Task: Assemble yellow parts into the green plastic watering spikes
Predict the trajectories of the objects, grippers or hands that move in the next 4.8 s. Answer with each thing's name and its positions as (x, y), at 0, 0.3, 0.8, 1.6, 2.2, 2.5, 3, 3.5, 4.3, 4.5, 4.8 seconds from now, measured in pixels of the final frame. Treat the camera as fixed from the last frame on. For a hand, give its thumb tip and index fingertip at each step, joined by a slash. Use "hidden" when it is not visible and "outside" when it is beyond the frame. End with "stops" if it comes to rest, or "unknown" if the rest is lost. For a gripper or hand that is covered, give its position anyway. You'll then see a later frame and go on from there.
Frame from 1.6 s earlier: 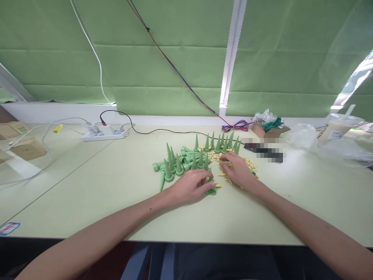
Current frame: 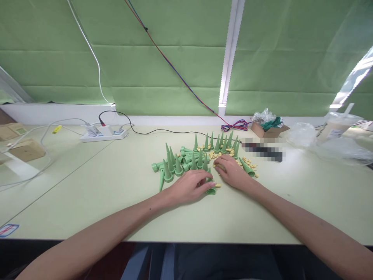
green plastic watering spike: (211, 187) (211, 187) (211, 187) (211, 187) (211, 187) (211, 187) (211, 184) (212, 190) (202, 170) stops
small yellow plastic valve part: hidden (217, 163) (220, 159) (212, 170) (211, 170) (211, 168) (216, 161) (216, 162) (219, 161) (218, 162) (217, 164)
left hand: (215, 182)/(212, 184) (215, 183)/(213, 185) (213, 180)/(213, 180) (210, 175)/(208, 182) (206, 172)/(209, 177) (208, 171)/(210, 168) (216, 184)/(211, 179) (215, 192)/(217, 189) (209, 176)/(208, 166) stops
right hand: (217, 166)/(214, 168) (217, 167)/(216, 169) (221, 159)/(221, 161) (215, 170)/(213, 172) (214, 171)/(214, 173) (214, 169)/(213, 172) (217, 164)/(217, 168) (217, 164)/(218, 168) (220, 163)/(220, 168) (220, 165)/(221, 170) (218, 166)/(219, 172)

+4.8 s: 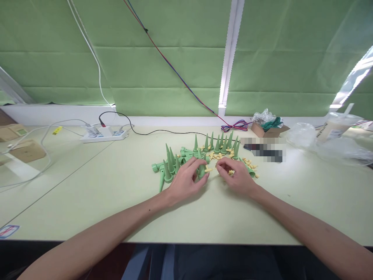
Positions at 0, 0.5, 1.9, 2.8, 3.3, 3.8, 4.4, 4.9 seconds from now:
small yellow plastic valve part: (217, 164) (216, 166) (211, 169) stops
right hand: (218, 167)/(219, 172) (217, 168)/(218, 172) (214, 170)/(212, 170) (212, 171)/(216, 177) (211, 172)/(213, 175) (213, 173)/(212, 175) (213, 172)/(216, 180) (212, 172)/(213, 177)

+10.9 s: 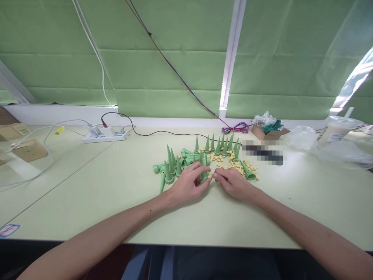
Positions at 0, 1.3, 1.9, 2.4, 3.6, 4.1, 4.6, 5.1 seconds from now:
left hand: (210, 179)/(212, 173) (210, 178)/(211, 172) (210, 176)/(211, 170) (207, 174)/(211, 171) (207, 176)/(211, 173) (207, 175)/(205, 153) (210, 176)/(211, 173) (209, 178)/(213, 176)

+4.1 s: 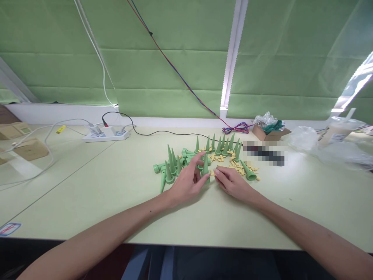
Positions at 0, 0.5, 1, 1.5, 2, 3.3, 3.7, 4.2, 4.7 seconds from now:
green plastic watering spike: (206, 170) (203, 173) (204, 178) stops
left hand: (207, 175)/(205, 153) (210, 176)/(211, 173) (210, 178)/(214, 176) stops

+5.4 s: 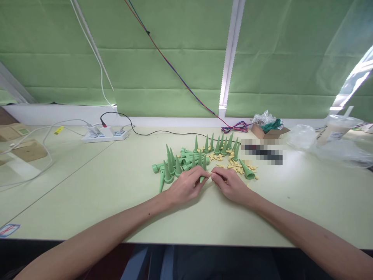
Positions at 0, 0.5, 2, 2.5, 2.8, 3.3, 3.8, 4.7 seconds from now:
green plastic watering spike: (202, 178) (202, 178) (203, 175) (205, 175) (206, 176) (210, 177) (216, 176) (218, 170)
left hand: (204, 179)/(211, 178) (205, 179)/(211, 177) (207, 177)/(211, 176) (208, 181)/(211, 171) (209, 185)/(213, 170) (214, 190)/(215, 172) (208, 183)/(213, 173) (208, 186)/(207, 193)
right hand: (211, 174)/(217, 184) (212, 173)/(218, 183) (211, 171)/(222, 182) (210, 178)/(211, 179) (208, 180)/(210, 179) (210, 178)/(215, 182) (216, 172)/(223, 179) (218, 170)/(221, 172)

